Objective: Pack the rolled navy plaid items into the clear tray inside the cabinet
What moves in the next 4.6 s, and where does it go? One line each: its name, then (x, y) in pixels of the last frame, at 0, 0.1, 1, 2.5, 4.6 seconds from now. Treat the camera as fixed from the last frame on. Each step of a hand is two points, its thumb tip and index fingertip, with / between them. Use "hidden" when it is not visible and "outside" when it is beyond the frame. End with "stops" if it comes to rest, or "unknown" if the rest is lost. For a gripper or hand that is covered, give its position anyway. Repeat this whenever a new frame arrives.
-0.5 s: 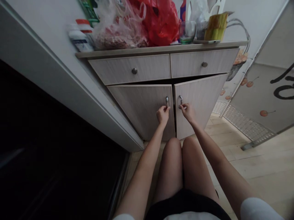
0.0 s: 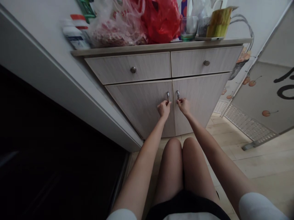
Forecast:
light wood cabinet door: (145, 107) (145, 107) (144, 107) (144, 107) (96, 139)
left hand: (170, 102)/(169, 103) (170, 102)/(169, 103) (170, 101)/(170, 100) (172, 98)/(170, 95) (100, 162)/(76, 162)
right hand: (177, 100)/(178, 102) (177, 100)/(178, 101) (176, 98)/(178, 97) (174, 97)/(174, 95) unknown

